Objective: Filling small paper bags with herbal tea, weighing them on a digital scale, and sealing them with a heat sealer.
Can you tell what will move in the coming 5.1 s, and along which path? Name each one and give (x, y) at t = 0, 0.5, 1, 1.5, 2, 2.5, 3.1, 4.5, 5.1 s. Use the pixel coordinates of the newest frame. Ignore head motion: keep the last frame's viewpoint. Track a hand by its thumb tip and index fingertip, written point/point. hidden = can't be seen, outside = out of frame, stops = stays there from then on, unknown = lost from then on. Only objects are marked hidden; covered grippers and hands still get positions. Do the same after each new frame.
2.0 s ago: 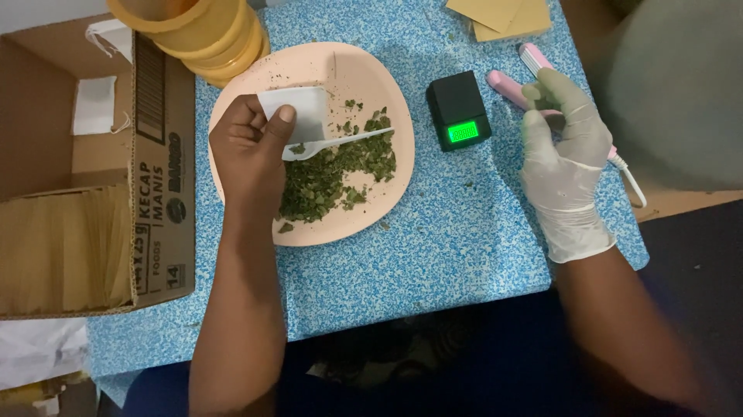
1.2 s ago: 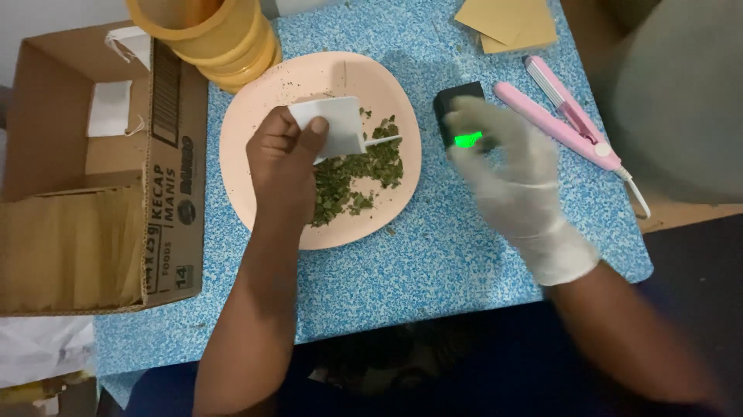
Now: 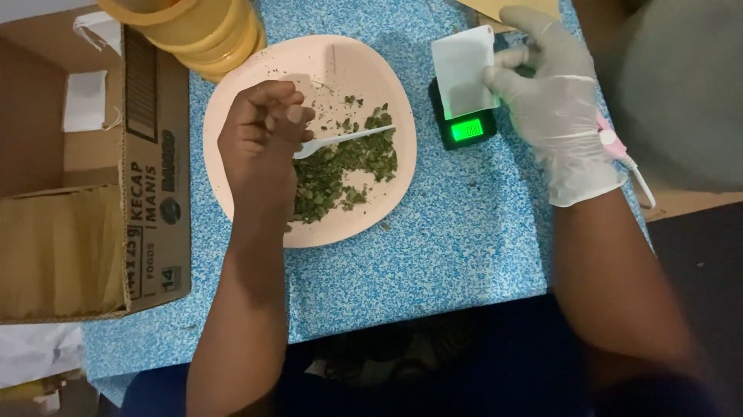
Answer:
left hand: (298, 106)/(290, 92) (297, 108)/(288, 93) (283, 104)/(279, 92) stops
right hand: (492, 73)/(506, 13) (482, 71)/(495, 23) (565, 21)/(559, 2) (571, 25)/outside (575, 24)/outside (576, 25)/outside (577, 26)/outside (579, 26)/outside (580, 24)/outside

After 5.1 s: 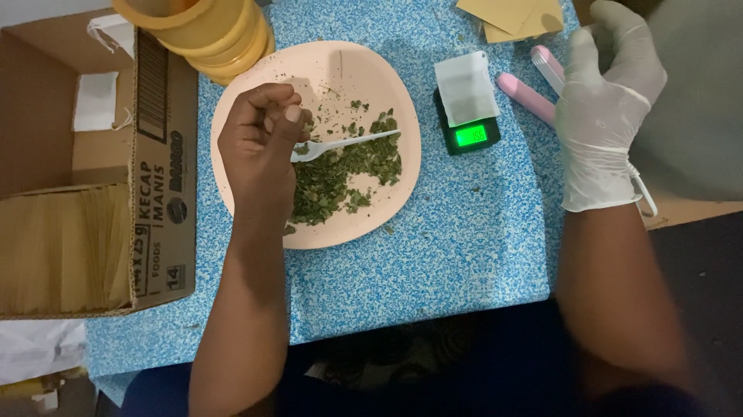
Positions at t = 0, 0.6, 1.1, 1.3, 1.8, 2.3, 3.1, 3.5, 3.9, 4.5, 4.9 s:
white paper tea bag: (467, 89) (467, 89) (467, 89) (467, 89) (467, 89) (467, 89) (463, 90) (328, 96) (228, 117) (221, 108) (227, 105)
left hand: (292, 106)/(289, 94) (291, 107)/(288, 96) (292, 107)/(288, 94) (292, 106)/(288, 94) (290, 107)/(287, 94) (276, 104)/(275, 91) (267, 103)/(268, 90) (259, 120)/(250, 79) (233, 106)/(239, 102) (207, 101)/(221, 96) (209, 102)/(224, 96)
right hand: (584, 33)/(583, 8) (582, 34)/(581, 8) (580, 36)/(581, 8) (583, 34)/(583, 8) (570, 36)/(573, 8) (478, 50)/(456, 22) (489, 56)/(453, 30) (357, 47)/(325, 14) (258, 83)/(214, 48) (327, 122)/(325, 107) (334, 138)/(344, 133)

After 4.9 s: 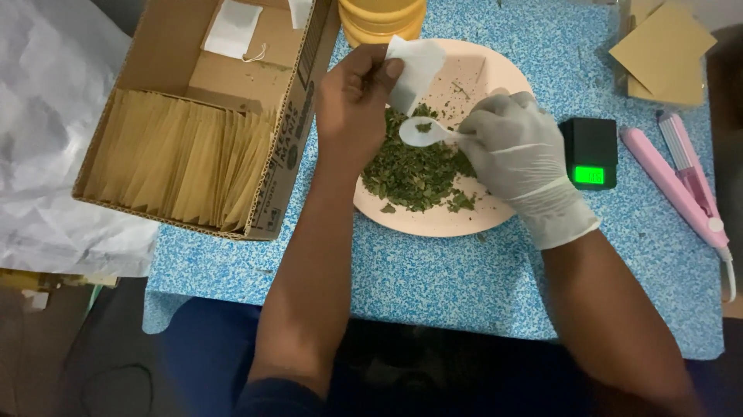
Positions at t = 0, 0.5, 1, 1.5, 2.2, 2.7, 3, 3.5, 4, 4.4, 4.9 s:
white paper tea bag: (413, 73) (424, 88) (441, 101) (454, 86) (461, 86) (468, 72) (469, 74) (469, 72) (458, 70) (449, 56) (420, 28)
white plastic spoon: (452, 136) (537, 61) (509, 72) (518, 69) (507, 81) (512, 79) (514, 81) (521, 81) (529, 74) (556, 60) (530, 95)
left hand: (393, 64)/(400, 63) (405, 75)/(415, 70) (426, 84)/(434, 86) (433, 108)/(424, 56) (435, 102)/(430, 78) (441, 106)/(436, 66) (437, 104)/(435, 65) (439, 105)/(436, 64) (428, 99)/(424, 66) (421, 98)/(408, 64) (409, 76)/(382, 10)
right hand: (458, 134)/(467, 133) (557, 55)/(564, 50) (562, 44)/(545, 65) (551, 41)/(559, 69) (515, 77)/(520, 61) (518, 77)/(526, 59) (522, 80)/(524, 64) (529, 79)/(530, 66) (541, 75)/(539, 62) (572, 57)/(566, 55) (537, 96)/(537, 89)

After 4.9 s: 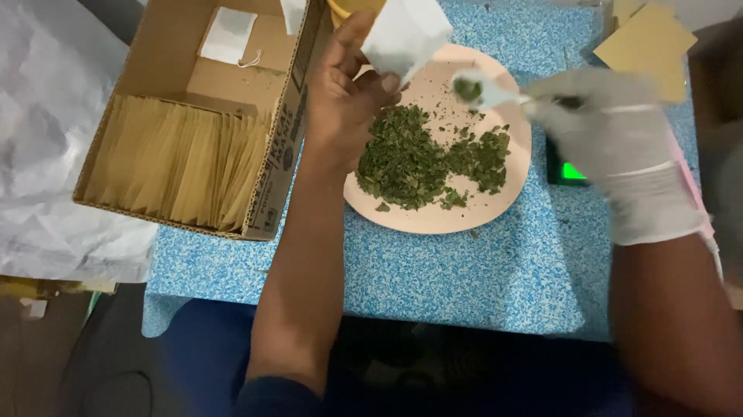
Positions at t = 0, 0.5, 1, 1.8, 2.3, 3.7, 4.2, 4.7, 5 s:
white paper tea bag: (406, 35) (396, 37) (421, 50) (500, 72) (608, 115) (478, 100) stops
white plastic spoon: (515, 97) (459, 124) (454, 149) stops
left hand: (397, 81)/(371, 18) (391, 74)/(371, 33) (425, 88)/(411, 64) (453, 108)/(457, 84) (450, 99)/(453, 78) (466, 109)/(459, 105) stops
right hand: (521, 98)/(521, 91) (468, 129)/(470, 120) (470, 89)/(477, 53) (533, 84)/(550, 45) (628, 129)/(653, 95) (623, 148)/(612, 113) (625, 158)/(594, 122) stops

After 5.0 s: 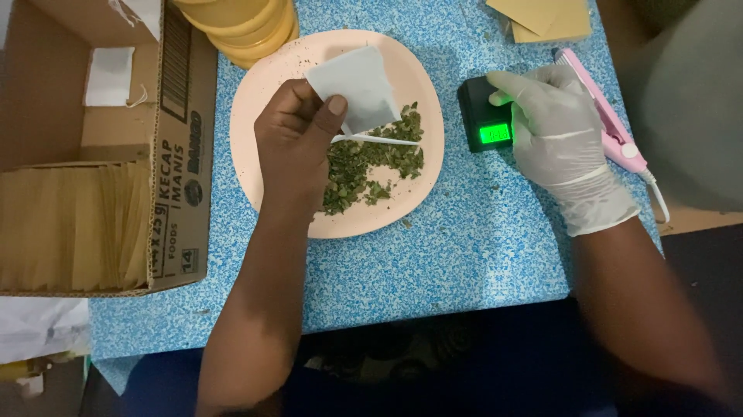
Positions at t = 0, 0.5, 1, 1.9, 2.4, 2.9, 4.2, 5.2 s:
white paper tea bag: (355, 90) (357, 90) (358, 92) (421, 127) (500, 74) (493, 89) stops
left hand: (337, 100)/(333, 96) (340, 101)/(335, 95) (342, 102)/(338, 94) (405, 136)/(401, 131) (383, 121)/(377, 97) (378, 119)/(372, 97) (339, 99)/(334, 81) (342, 100)/(337, 83)
right hand: (531, 106)/(494, 75) (558, 110)/(520, 82) (552, 113)/(518, 86) (455, 145)/(457, 90) (523, 86)/(551, 29) (537, 79)/(541, 44) (592, 59)/(600, 30) (590, 60)/(595, 34)

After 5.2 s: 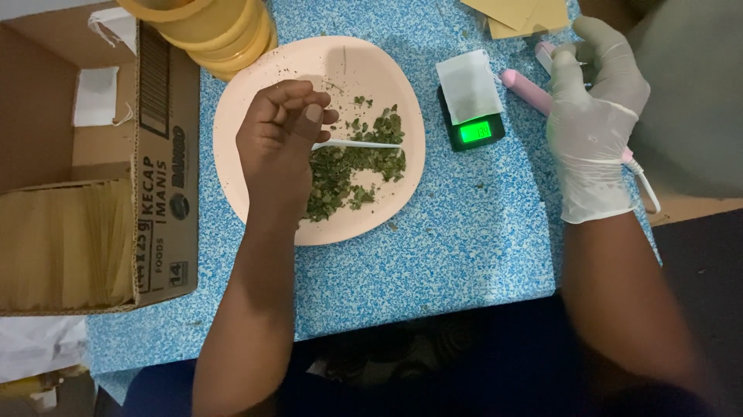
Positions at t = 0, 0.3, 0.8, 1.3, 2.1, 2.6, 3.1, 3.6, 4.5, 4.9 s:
white paper tea bag: (469, 87) (469, 87) (469, 87) (468, 88) (393, 90) (307, 96) (303, 99) (304, 100) (310, 102) (315, 103)
left hand: (314, 107)/(308, 90) (313, 105)/(307, 89) (312, 105)/(307, 89) (311, 108)/(306, 88) (327, 123)/(317, 85) (289, 103)/(286, 91) (286, 102)/(285, 91) (288, 102)/(287, 91) (296, 102)/(292, 92) (300, 104)/(299, 96)
right hand: (563, 51)/(566, 24) (561, 52)/(566, 24) (548, 51)/(557, 22) (479, 43)/(455, 28) (404, 55)/(373, 16) (412, 41)/(398, 6) (502, 98)/(465, 66) (499, 98)/(466, 66) (533, 109)/(508, 72) (527, 125)/(504, 86)

